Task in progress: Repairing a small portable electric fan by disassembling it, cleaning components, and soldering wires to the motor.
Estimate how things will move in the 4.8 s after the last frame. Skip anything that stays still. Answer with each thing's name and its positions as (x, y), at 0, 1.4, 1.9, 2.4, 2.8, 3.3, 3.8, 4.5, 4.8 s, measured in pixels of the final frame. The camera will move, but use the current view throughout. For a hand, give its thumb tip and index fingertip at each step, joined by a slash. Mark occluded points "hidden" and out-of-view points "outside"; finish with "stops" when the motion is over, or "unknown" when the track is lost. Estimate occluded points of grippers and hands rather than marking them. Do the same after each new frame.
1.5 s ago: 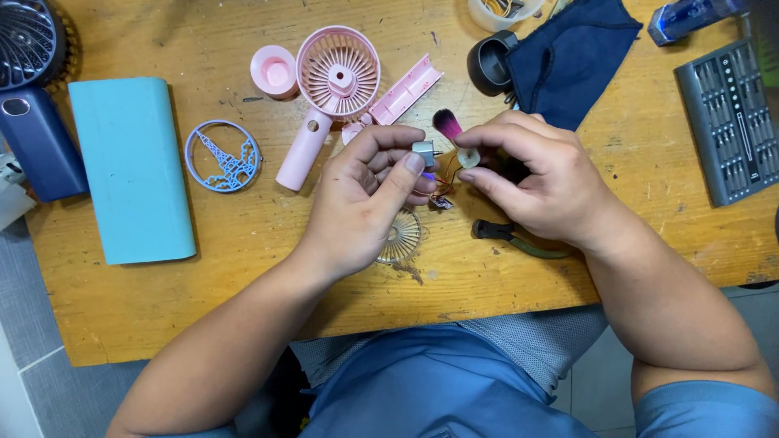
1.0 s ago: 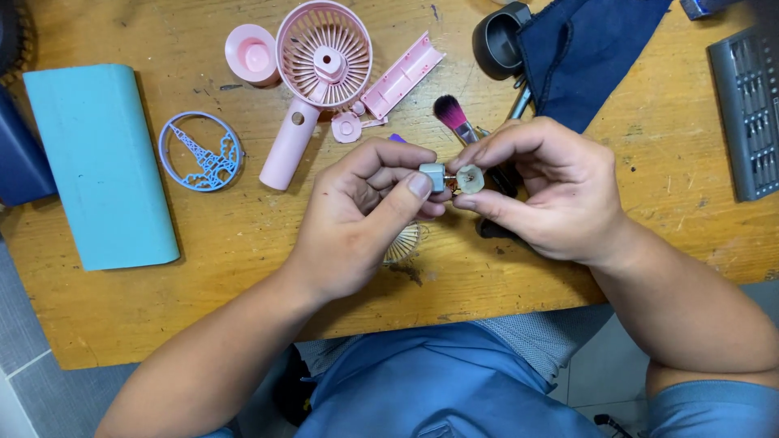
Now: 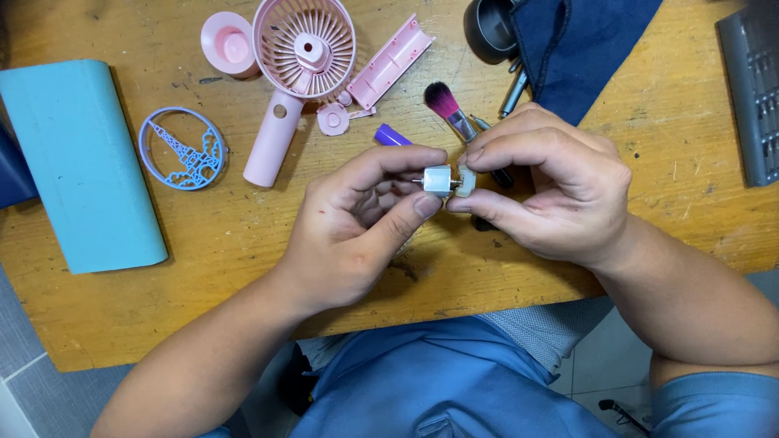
small metal DC motor: (437, 180) (443, 182) (444, 183) (447, 185) (443, 180) (444, 181) (446, 185) (448, 190) (448, 193)
left hand: (429, 211)/(441, 160) (434, 212)/(445, 161) (435, 214)/(446, 163) (437, 214)/(450, 166) (433, 211)/(443, 161) (434, 209)/(444, 165) (433, 211)/(444, 165) (439, 214)/(441, 172) (440, 215)/(440, 179)
right hand: (452, 205)/(475, 163) (454, 204)/(472, 164) (453, 205)/(474, 165) (452, 207)/(473, 166) (463, 199)/(469, 164) (464, 199)/(468, 166) (467, 203)/(469, 168) stops

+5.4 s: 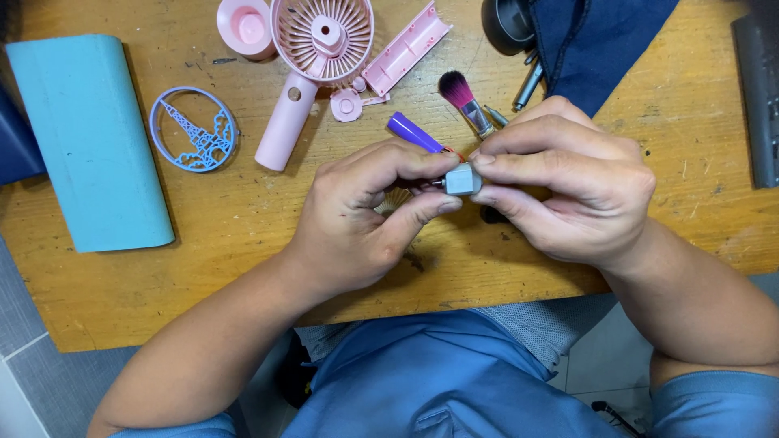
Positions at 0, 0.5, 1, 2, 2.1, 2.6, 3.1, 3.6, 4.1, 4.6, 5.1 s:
small metal DC motor: (459, 181) (443, 162) (447, 167) (429, 156) (426, 156) (430, 155) (433, 155) (460, 186) (463, 177) stops
plastic motor end cap: (476, 181) (460, 161) (464, 169) (450, 154) (447, 153) (450, 154) (452, 153) (475, 180) hidden hidden hidden
small circuit board with wires: hidden (449, 189) (454, 179) (464, 159) hidden hidden hidden hidden hidden hidden hidden
left hand: (447, 203)/(450, 167) (435, 191)/(440, 158) (436, 195)/(441, 157) (426, 192)/(425, 138) (424, 190)/(422, 137) (426, 190)/(424, 137) (427, 191)/(425, 139) (446, 207)/(458, 169) (449, 202)/(437, 174) stops
right hand: (474, 194)/(479, 170) (477, 180)/(472, 149) (468, 183)/(473, 165) (472, 200)/(521, 130) (474, 202)/(524, 129) (469, 199)/(503, 139) (467, 203)/(495, 145) (474, 201)/(497, 134) (473, 197)/(494, 142) (477, 197)/(499, 144) (480, 198)/(500, 147)

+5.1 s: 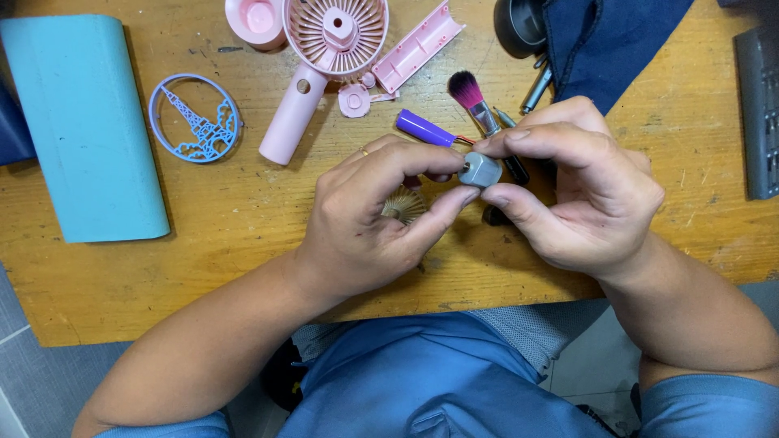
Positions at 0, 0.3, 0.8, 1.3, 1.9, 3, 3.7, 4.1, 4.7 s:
small metal DC motor: (480, 170) (480, 172) (480, 171) (480, 170) (478, 169) (474, 184) (474, 178) (469, 154) (399, 109)
plastic motor end cap: hidden hidden hidden hidden hidden hidden (491, 180) (485, 151) (407, 96)
small circuit board with wires: hidden hidden hidden hidden hidden hidden hidden (489, 171) (461, 127)
left hand: (466, 194)/(455, 163) (466, 195)/(458, 163) (467, 195)/(459, 168) (468, 194)/(464, 158) (464, 192)/(462, 157) (457, 207)/(474, 150) (465, 201)/(474, 166) (462, 184)/(471, 143) (405, 147)/(403, 99)
right hand: (488, 191)/(513, 140) (487, 193)/(514, 140) (486, 191)/(513, 142) (488, 192)/(513, 141) (484, 190)/(509, 140) (476, 199)/(493, 157) (493, 188)/(512, 152) (559, 120)/(567, 90) (571, 145)/(576, 111)

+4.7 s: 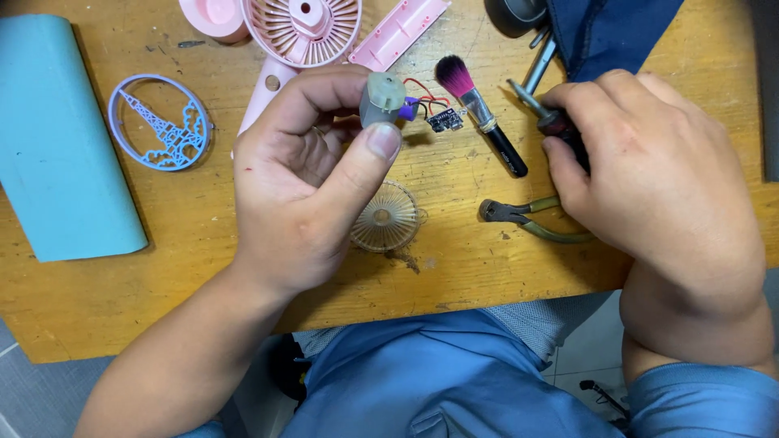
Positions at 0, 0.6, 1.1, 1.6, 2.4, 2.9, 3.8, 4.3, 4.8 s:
small metal DC motor: (379, 105) (424, 96) (411, 118) (377, 73) (362, 97) (426, 165) (426, 195) (431, 190) hidden
plastic motor end cap: (386, 90) (438, 86) (425, 112) (393, 67) (386, 93) (431, 151) hidden hidden hidden
purple cylindrical battery: (408, 108) (390, 91) (382, 119) (359, 111) (384, 116) (371, 158) (312, 147) stops
small circuit board with wires: (444, 120) hidden hidden hidden (424, 93) (412, 138) (396, 200) (387, 198) hidden
translucent fan propeller: hidden hidden hidden hidden hidden hidden (532, 138) (485, 178) (457, 194)
dark blue cloth: (611, 34) (611, 34) (611, 34) (611, 34) (668, 71) (649, 92) stops
left hand: (387, 144)/(382, 94) (426, 124)/(412, 102) (405, 146)/(396, 121) (395, 105)/(373, 78) (374, 138)/(343, 81) (425, 186)/(410, 158) (425, 200)/(386, 106) (434, 198)/(409, 118) (452, 205)/(436, 135)
right hand: (561, 135)/(564, 99) (484, 355)/(468, 330) unknown

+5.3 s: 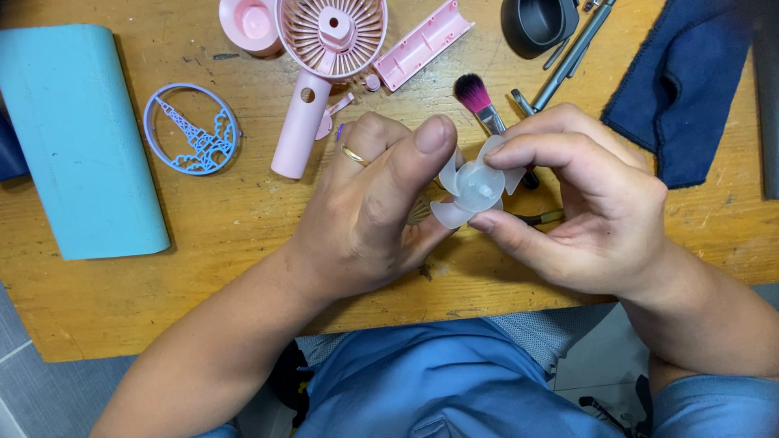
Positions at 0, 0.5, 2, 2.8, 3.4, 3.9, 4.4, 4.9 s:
translucent fan propeller: (480, 185) (481, 187) (491, 192) (482, 188) (462, 173) (465, 169) (464, 162) (464, 150)
left hand: (466, 194)/(446, 127) (469, 191)/(458, 133) (472, 204)/(475, 163) (466, 196)/(453, 175) (456, 183)/(340, 101) (461, 165)/(333, 83) (461, 161)/(332, 77) (458, 159)/(327, 49)
right hand: (477, 219)/(496, 158) (476, 220)/(496, 158) (481, 219)/(498, 161) (482, 219)/(498, 165) (599, 184)/(639, 81) (611, 151)/(676, 55) (620, 141)/(652, 61) (587, 152)/(621, 73)

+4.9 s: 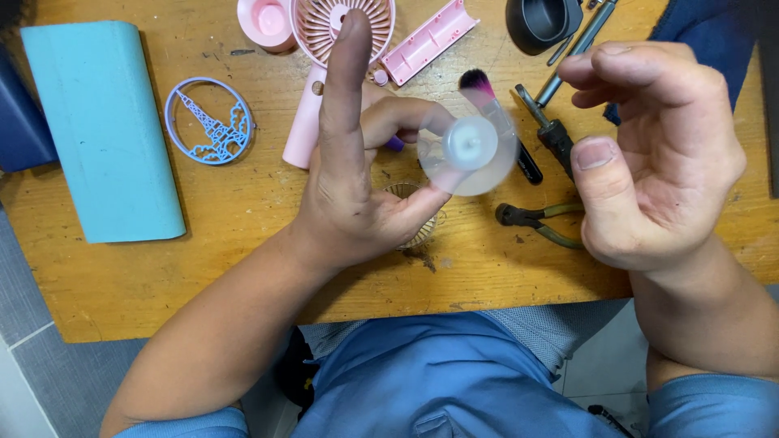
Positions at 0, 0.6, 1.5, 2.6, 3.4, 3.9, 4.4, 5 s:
small metal DC motor: hidden hidden hidden (464, 148) (453, 145) (439, 116) (448, 134) (458, 146)
purple cylindrical battery: (394, 144) (394, 144) (394, 144) (394, 144) (394, 144) (399, 144) (407, 139) (417, 134)
translucent fan propeller: (469, 144) (466, 138) (468, 141) (496, 129) (524, 89) stops
left hand: (463, 151)/(343, 36) (457, 149)/(330, 24) (462, 149)/(339, 23) (465, 156)/(352, 31) (452, 163)/(384, 36) (439, 147)/(383, 10) (439, 168)/(390, 17) (457, 180)/(417, 34)
right hand: (584, 136)/(612, 58) (554, 162)/(576, 78) (558, 166)/(576, 90) (568, 144)/(604, 68) (592, 53)/(594, 22) (530, 101)/(538, 59) (445, 180)/(451, 117) (454, 172)/(441, 144)

